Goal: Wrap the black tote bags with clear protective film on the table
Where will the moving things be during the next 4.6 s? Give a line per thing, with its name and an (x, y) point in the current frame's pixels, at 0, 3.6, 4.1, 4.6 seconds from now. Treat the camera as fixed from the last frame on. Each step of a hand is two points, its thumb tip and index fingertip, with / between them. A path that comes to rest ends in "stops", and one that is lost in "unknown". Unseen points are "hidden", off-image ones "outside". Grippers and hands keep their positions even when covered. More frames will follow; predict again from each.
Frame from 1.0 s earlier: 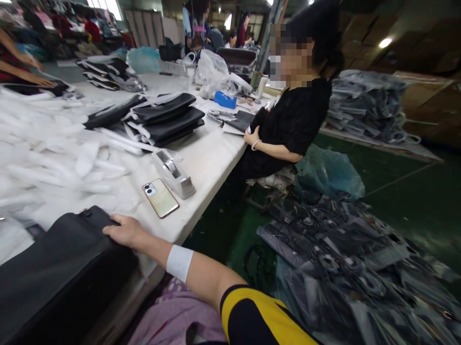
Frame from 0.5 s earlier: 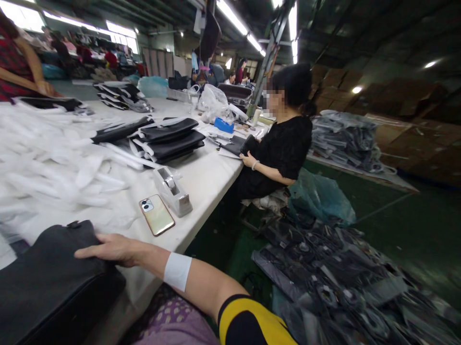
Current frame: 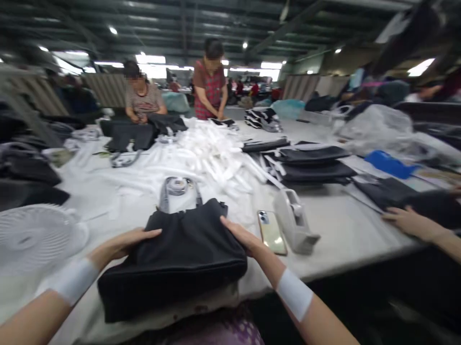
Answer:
black tote bag: (180, 257) hidden (203, 233) (174, 253)

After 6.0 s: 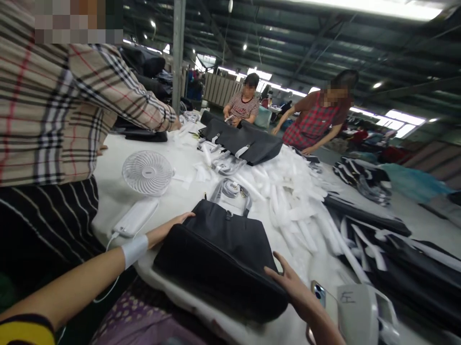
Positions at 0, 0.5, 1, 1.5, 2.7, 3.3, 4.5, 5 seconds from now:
long white foam strip: hidden hidden hidden hidden hidden hidden (257, 189) (245, 194)
left hand: (190, 230)/(197, 216) (185, 220)/(184, 205) (180, 251)/(185, 230) (189, 232)/(181, 231) (228, 252)/(227, 240) (229, 253)/(233, 241) unknown
right hand: (263, 263)/(267, 251) (263, 267)/(265, 256) (268, 296)/(267, 280) (262, 262)/(258, 272) (233, 240)/(231, 243) (235, 243)/(232, 243) (259, 197)/(258, 195) unknown

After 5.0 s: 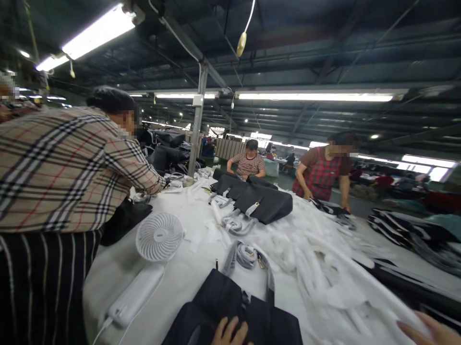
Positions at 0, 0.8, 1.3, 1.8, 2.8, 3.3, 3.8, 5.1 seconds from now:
long white foam strip: (259, 264) (220, 288) (246, 324) outside outside hidden hidden hidden

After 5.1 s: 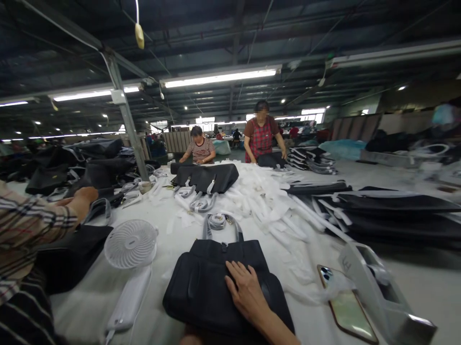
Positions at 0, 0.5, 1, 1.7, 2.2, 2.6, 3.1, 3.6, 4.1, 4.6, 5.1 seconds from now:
black tote bag: (223, 287) (211, 230) (230, 280) (227, 282) (227, 282) (227, 282) (225, 282) (227, 280) (229, 266) (231, 270) (227, 285)
right hand: (228, 276)/(224, 262) (212, 215)/(214, 209) (251, 310)/(249, 304) (264, 312)/(270, 339) (243, 275)/(238, 266) (244, 276)/(238, 267) (245, 278)/(238, 268) (247, 282)/(240, 272) (284, 221)/(283, 223) unknown

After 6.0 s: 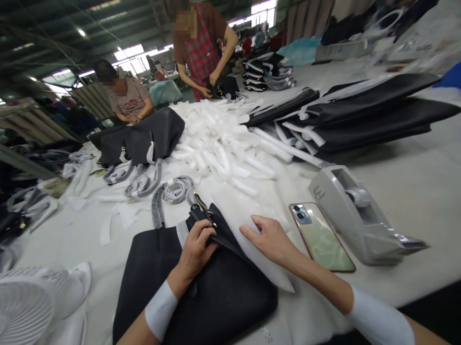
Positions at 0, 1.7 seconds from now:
left hand: (214, 235)/(216, 234) (228, 242)/(228, 221)
right hand: (243, 225)/(259, 233) (214, 234)/(218, 227)

